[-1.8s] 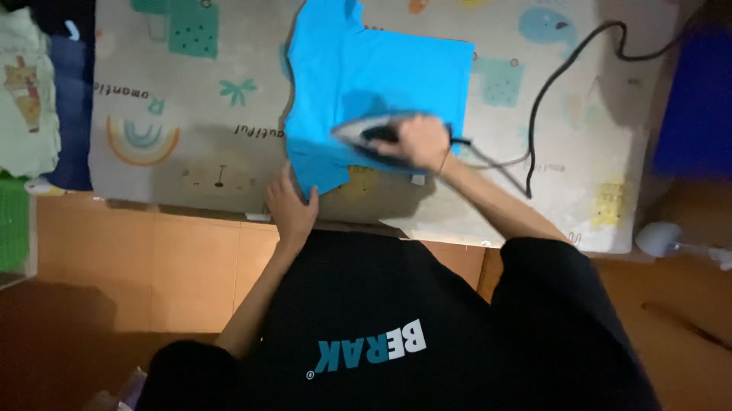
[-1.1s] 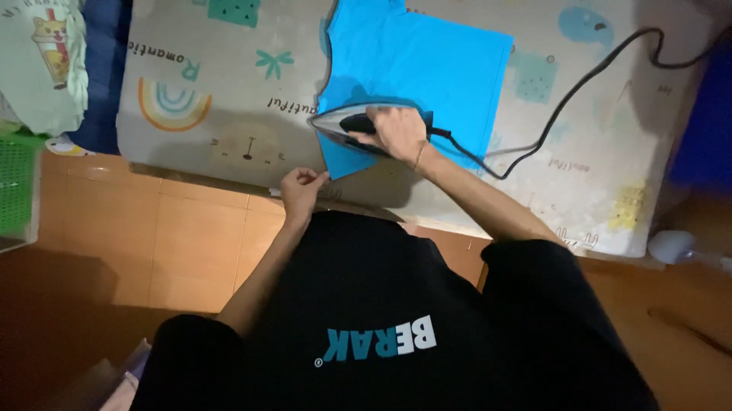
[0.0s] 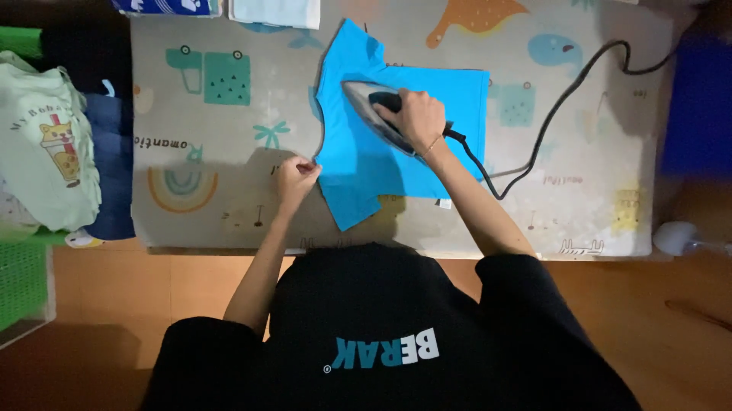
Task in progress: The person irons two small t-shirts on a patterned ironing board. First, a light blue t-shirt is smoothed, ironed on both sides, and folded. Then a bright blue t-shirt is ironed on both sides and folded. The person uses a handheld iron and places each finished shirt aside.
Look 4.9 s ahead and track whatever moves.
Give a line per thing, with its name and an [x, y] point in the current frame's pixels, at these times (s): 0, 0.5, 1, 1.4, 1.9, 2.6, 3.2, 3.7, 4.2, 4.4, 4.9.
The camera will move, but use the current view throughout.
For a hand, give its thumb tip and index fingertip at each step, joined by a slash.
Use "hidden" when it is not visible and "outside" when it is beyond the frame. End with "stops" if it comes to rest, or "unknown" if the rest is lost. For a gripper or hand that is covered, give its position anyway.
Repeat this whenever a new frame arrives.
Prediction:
bright blue t-shirt: [389, 130] [387, 130] [394, 126] [394, 128] [399, 130] [400, 133] [395, 142] [402, 156] [398, 160] [396, 171] [397, 174]
black corded clothes iron: [392, 115] [372, 83] [392, 104] [468, 119] [501, 139] [556, 155] stops
left hand: [321, 165]/[315, 167] [320, 164]/[314, 161] [363, 137]/[349, 111] [385, 148]/[376, 120] [399, 165]/[394, 135] [361, 227]/[363, 209] [336, 220]/[346, 210] [350, 173]/[333, 171] [331, 195]/[326, 201] [332, 210]/[322, 210] [332, 206]/[319, 206]
right hand: [373, 114]/[399, 110] [353, 70]/[381, 75] [376, 95]/[401, 103] [461, 101]/[484, 115] [499, 117]/[518, 134] [531, 179]/[560, 179] [473, 208]/[474, 204] [475, 188]/[480, 183] [474, 202]/[482, 198] [471, 214]/[488, 207] [381, 210]/[381, 196]

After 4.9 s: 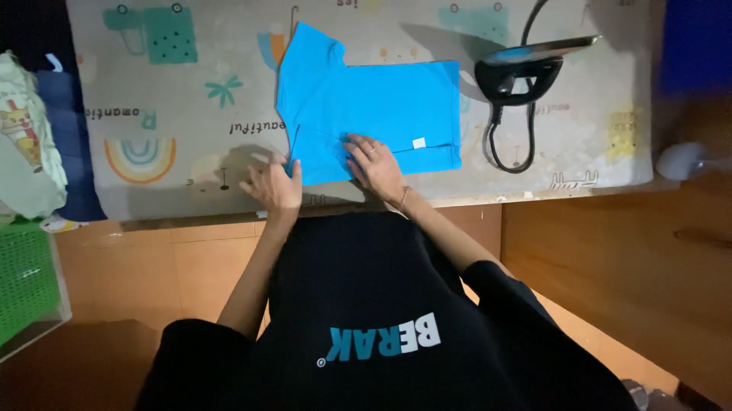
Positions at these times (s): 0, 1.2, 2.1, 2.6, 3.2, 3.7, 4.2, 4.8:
bright blue t-shirt: [361, 118] [363, 127] [373, 140] [374, 139] [328, 134] [327, 137] stops
left hand: [298, 161]/[286, 162] [306, 77]/[292, 79] [347, 134]/[345, 102] [371, 141]/[370, 106] [275, 103]/[288, 104] [314, 127]/[304, 108] [332, 140]/[318, 113] [303, 123]/[291, 102]
right hand: [348, 158]/[345, 141] [442, 98]/[441, 89] [419, 118]/[429, 92] [443, 124]/[459, 128] [288, 158]/[289, 137] [363, 170]/[345, 146] [355, 146]/[350, 117] [369, 133]/[379, 111]

